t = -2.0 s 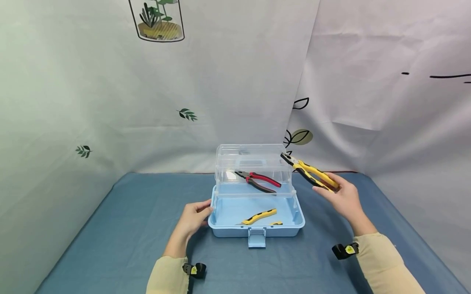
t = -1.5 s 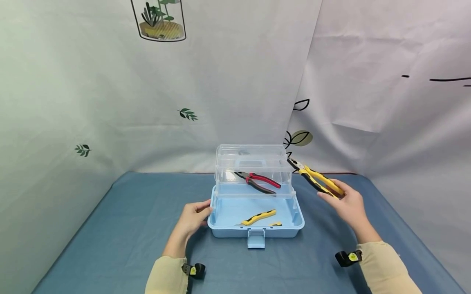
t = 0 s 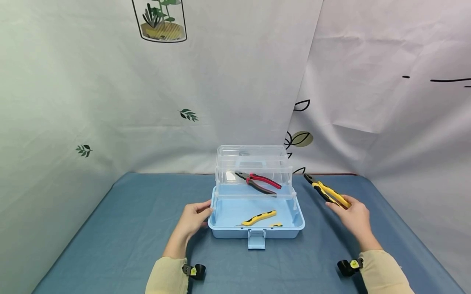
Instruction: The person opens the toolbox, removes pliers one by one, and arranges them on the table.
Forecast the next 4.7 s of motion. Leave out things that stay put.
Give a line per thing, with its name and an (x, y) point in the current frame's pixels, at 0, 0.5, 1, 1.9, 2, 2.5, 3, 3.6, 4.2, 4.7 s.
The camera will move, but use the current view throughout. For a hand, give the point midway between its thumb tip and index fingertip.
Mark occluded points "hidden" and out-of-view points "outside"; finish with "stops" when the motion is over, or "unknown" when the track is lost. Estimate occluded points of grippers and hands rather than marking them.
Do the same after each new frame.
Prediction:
yellow and black combination pliers: (325, 192) (324, 197) (324, 200) (320, 204) (320, 204) (319, 205) (316, 206) stops
right hand: (334, 201) (334, 207) (333, 210) (329, 217) (328, 217) (327, 219) (324, 224) (324, 208) (314, 199) (307, 194)

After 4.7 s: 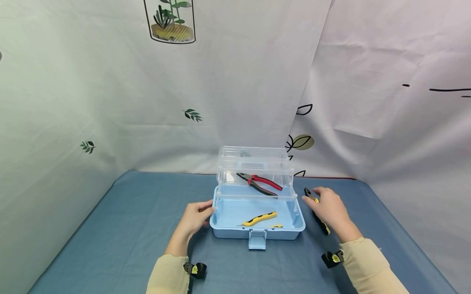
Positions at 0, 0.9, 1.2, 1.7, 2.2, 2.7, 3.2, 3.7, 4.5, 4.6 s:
right hand: (308, 196) (294, 192) (290, 191) (282, 189) (274, 189) (269, 190) (267, 197) stops

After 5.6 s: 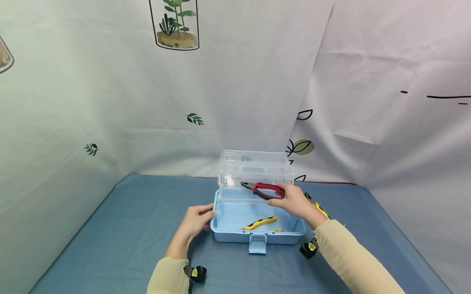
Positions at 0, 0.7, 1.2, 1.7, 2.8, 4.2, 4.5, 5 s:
red and black pliers: (263, 190) (269, 189) (274, 189) (279, 191) (292, 198) (311, 202) (315, 202) (323, 204)
right hand: (268, 196) (273, 198) (278, 197) (283, 199) (297, 206) (318, 210) (322, 211) (329, 213)

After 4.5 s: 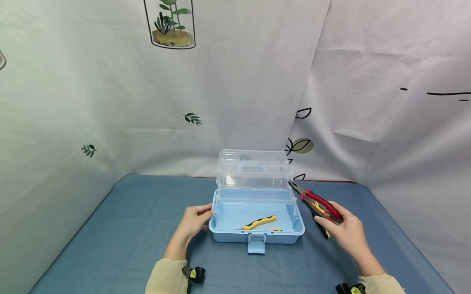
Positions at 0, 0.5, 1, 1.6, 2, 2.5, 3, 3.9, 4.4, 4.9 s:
red and black pliers: (314, 202) (322, 204) (328, 205) (333, 207) (336, 208) (338, 208) (338, 208) (335, 207) stops
right hand: (321, 210) (328, 213) (334, 215) (340, 216) (343, 217) (345, 218) (345, 217) (341, 216) stops

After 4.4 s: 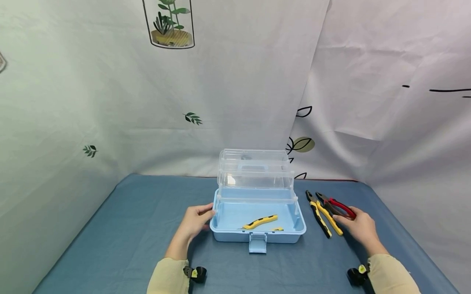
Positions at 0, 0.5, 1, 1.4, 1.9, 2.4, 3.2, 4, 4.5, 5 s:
red and black pliers: (336, 207) (335, 208) (332, 210) (332, 208) (333, 208) (331, 207) (329, 206) stops
right hand: (341, 215) (341, 218) (341, 222) (338, 221) (335, 223) (335, 222) (326, 225) (325, 212) (318, 211) (308, 210)

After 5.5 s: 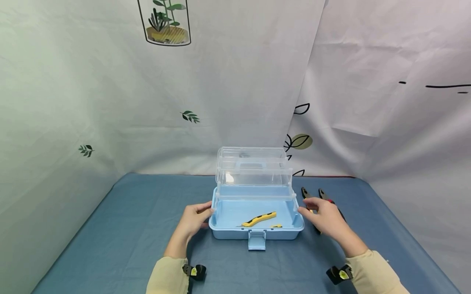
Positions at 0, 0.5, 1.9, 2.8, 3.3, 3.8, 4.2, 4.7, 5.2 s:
right hand: (300, 208) (289, 209) (265, 222) (269, 225) (269, 227) (268, 227) (270, 228) (269, 226) (269, 230)

